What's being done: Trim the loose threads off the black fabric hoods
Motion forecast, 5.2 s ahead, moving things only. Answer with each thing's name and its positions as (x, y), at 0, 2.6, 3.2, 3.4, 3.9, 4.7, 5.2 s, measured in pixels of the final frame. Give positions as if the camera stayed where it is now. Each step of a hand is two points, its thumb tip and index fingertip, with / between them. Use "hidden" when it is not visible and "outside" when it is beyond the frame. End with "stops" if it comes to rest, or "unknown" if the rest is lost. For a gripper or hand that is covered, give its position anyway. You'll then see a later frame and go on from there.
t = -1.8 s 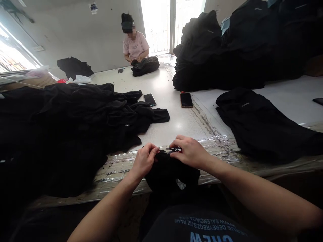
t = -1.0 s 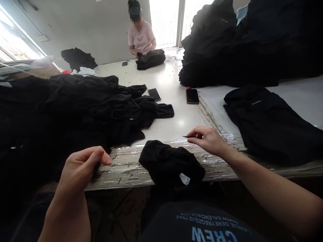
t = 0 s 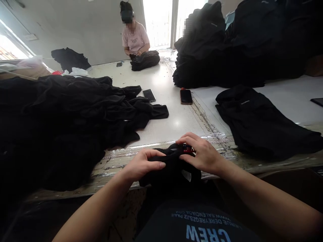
black fabric hood: (171, 168) (93, 128) (152, 155) (151, 156) (150, 160) stops
small thread snips: (187, 150) (205, 148) (200, 142) (195, 145) (184, 157) (183, 159) (181, 160)
left hand: (166, 165)/(167, 159) (91, 87)/(100, 99) (174, 153)/(177, 159) (174, 163)/(174, 162) (176, 157)/(174, 163) (178, 160)/(173, 169) (180, 156)/(176, 164)
right hand: (183, 153)/(178, 147) (192, 154)/(191, 145) (188, 145)/(192, 146) (187, 151)/(190, 149) (187, 157)/(182, 154) (185, 157)/(182, 161) (186, 158)/(181, 158)

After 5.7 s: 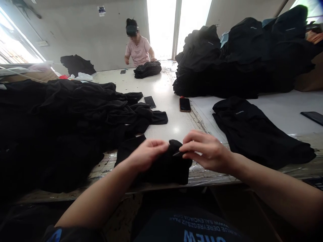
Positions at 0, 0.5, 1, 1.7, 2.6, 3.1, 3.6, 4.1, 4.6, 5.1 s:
black fabric hood: (154, 161) (172, 144) (168, 145) (170, 145) (168, 144) stops
small thread snips: (181, 153) (231, 135) (202, 140) (179, 162) (164, 168) (166, 169) (165, 168) (164, 167) (165, 168) (163, 167)
left hand: (171, 143)/(170, 148) (172, 127)/(172, 124) (155, 172)/(157, 175) (156, 162)/(155, 161) (157, 165)/(155, 161) (158, 166)/(155, 163) (158, 168)/(157, 165) (157, 167)/(158, 168) (155, 165)/(157, 166) (159, 168)/(160, 169)
right hand: (186, 152)/(181, 152) (219, 136)/(221, 129) (192, 141)/(190, 137) (174, 164)/(172, 159) (163, 168)/(161, 168) (164, 167)/(162, 169) (163, 168)/(161, 169) (162, 168)/(159, 168) (163, 167)/(161, 170) (163, 167)/(159, 168)

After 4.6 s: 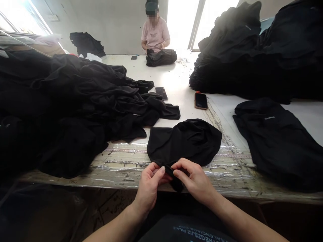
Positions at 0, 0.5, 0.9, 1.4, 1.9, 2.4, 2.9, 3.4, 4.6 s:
black fabric hood: (184, 145) (183, 145) (184, 146) (185, 146) (185, 145) (187, 146) (187, 146) (181, 167) (181, 158)
small thread snips: (178, 171) (176, 170) (182, 167) (182, 170) (188, 178) (181, 172) (187, 167) (214, 147) (214, 145)
left hand: (166, 167)/(168, 168) (172, 171)/(172, 172) (171, 171)/(172, 172) (173, 176)/(177, 177) (165, 164)/(165, 170) (173, 169)/(174, 176) (176, 173)/(177, 180) (159, 148)/(164, 151) (200, 137)/(198, 142)
right hand: (175, 169)/(173, 172) (176, 170)/(171, 171) (178, 168)/(175, 168) (177, 172)/(175, 168) (182, 181)/(178, 171) (182, 172)/(177, 170) (181, 170)/(180, 162) (206, 148)/(203, 152) (214, 149)/(212, 144)

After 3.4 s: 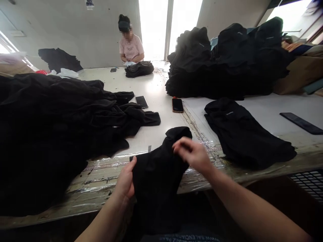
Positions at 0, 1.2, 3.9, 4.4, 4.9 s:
black fabric hood: (159, 171) (161, 163) hidden (158, 143) (160, 143)
left hand: (140, 157)/(145, 159) (176, 140)/(176, 144) unknown
right hand: (177, 149)/(175, 153) (189, 148)/(187, 143) unknown

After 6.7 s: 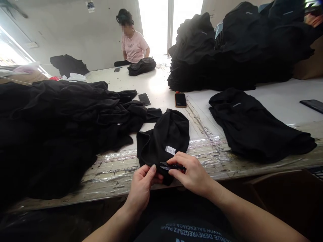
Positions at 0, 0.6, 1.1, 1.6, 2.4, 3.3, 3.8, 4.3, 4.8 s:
black fabric hood: (164, 142) (164, 141) (164, 140) (163, 141) (163, 145) (162, 147) (163, 152) (163, 155) (164, 155)
small thread snips: (172, 167) (170, 170) (171, 166) (175, 162) (180, 162) (185, 157) (167, 201) (177, 167) (182, 132)
left hand: (159, 165)/(161, 170) (161, 167)/(163, 173) (158, 160)/(159, 162) (171, 168)/(169, 165) (165, 157)/(166, 164) (169, 166)/(172, 170) (112, 156)/(115, 166) (93, 165)/(90, 162) (141, 146)/(138, 153)
right hand: (171, 170)/(167, 166) (171, 169)/(168, 170) (167, 173)/(168, 168) (169, 170)/(171, 173) (179, 166)/(175, 157) (181, 159)/(179, 155) (169, 191)/(161, 191) (171, 169)/(171, 173) (176, 136)/(176, 131)

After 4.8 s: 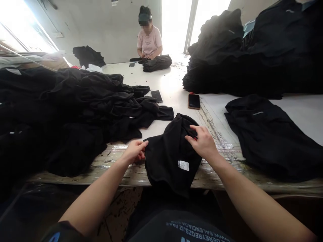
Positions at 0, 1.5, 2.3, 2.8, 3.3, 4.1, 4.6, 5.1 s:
black fabric hood: (173, 153) (174, 141) stops
small thread snips: (194, 133) (186, 175) (184, 175) (184, 172) (184, 172) (181, 172) stops
left hand: (151, 141)/(147, 147) (178, 173)/(177, 170) (175, 170)/(175, 171) (176, 171)/(177, 170) (175, 170)/(176, 172) (178, 174)/(179, 174) (171, 169)/(173, 170) (174, 172)/(175, 172)
right hand: (187, 136)/(188, 131) (182, 176)/(180, 174) (182, 175)/(179, 173) (180, 173)/(177, 171) (180, 172)/(178, 172) (179, 173)/(177, 172) stops

